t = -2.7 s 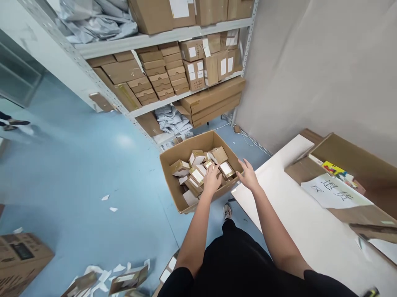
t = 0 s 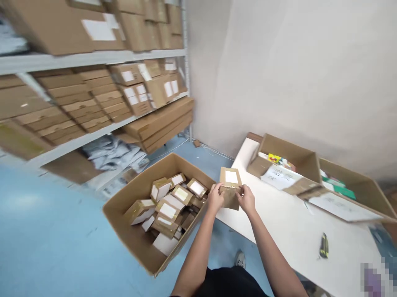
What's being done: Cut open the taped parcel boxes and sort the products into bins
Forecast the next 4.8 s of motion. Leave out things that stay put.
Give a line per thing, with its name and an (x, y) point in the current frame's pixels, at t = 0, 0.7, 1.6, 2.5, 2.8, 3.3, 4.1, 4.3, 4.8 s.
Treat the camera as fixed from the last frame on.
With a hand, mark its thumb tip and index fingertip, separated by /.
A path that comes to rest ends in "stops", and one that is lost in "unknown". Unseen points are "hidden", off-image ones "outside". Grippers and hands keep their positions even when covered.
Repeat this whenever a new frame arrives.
small taped parcel with white label: (230, 187) (294, 213) (285, 209) (292, 209) (289, 209) (290, 211) (293, 213) (298, 214) (305, 221)
black and yellow utility knife: (324, 246) (324, 246) (322, 238) (297, 211) (290, 202) (292, 206) (297, 238) (306, 238) (348, 254)
left hand: (222, 194)/(224, 184) (281, 219)/(284, 213) (277, 213)/(277, 196) (279, 217)/(283, 200) (280, 218)/(284, 202) (278, 219)/(285, 205) (281, 221)/(284, 204) (290, 223)/(285, 206) (305, 233)/(290, 216)
right hand: (237, 194)/(238, 189) (296, 234)/(295, 222) (323, 242)/(326, 239) (299, 215)/(298, 210) (292, 205)/(291, 199) (290, 212)/(290, 204) (298, 245)/(293, 234) (312, 247)/(304, 234) (351, 261)/(350, 252)

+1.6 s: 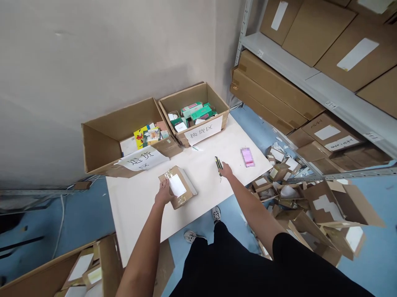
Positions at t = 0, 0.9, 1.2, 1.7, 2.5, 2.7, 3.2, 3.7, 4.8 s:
small taped parcel with white label: (178, 186) (178, 187) (179, 187) (179, 189) (181, 189) (184, 186) (192, 182) (199, 180) (199, 179)
black and yellow utility knife: (219, 166) (184, 180) (175, 177) (179, 180) (195, 205) (200, 195) (225, 173) (226, 179) (225, 181)
left hand: (176, 197)/(168, 179) (180, 197)/(174, 178) (181, 198)/(176, 179) (178, 203)/(176, 182) (180, 203)/(174, 184) (186, 197)/(175, 184) (201, 187)/(187, 184) (206, 186)/(201, 175) (199, 182)/(194, 173)
right hand: (219, 170)/(221, 164) (184, 184)/(184, 177) (176, 181)/(174, 173) (179, 189)/(177, 178) (195, 213)/(192, 203) (204, 202)/(198, 193) (226, 179)/(225, 169) (221, 173)/(223, 177) (220, 172)/(222, 179)

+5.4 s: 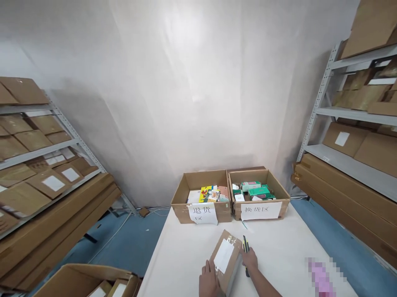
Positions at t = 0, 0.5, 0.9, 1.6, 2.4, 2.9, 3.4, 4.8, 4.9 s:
small taped parcel with white label: (225, 258) (228, 261) (215, 263) (219, 266) (219, 264) (220, 266) (222, 262) (201, 252) (204, 251)
black and yellow utility knife: (246, 254) (253, 296) (246, 267) (248, 275) (242, 265) (248, 278) (244, 267) (218, 278) (218, 276)
left hand: (216, 277)/(214, 261) (220, 286)/(227, 259) (220, 286)/(222, 266) (223, 282)/(223, 264) (223, 283)/(223, 262) (225, 284)/(224, 265) (217, 268)/(212, 250) (192, 256)/(190, 249) (200, 254)/(197, 240)
right hand: (239, 245)/(244, 251) (243, 278)/(250, 290) (237, 258)/(243, 265) (242, 263)/(245, 274) (240, 268)/(244, 270) (246, 281)/(249, 286) (235, 263)/(242, 265) (211, 263)/(215, 266) (213, 262)/(216, 265)

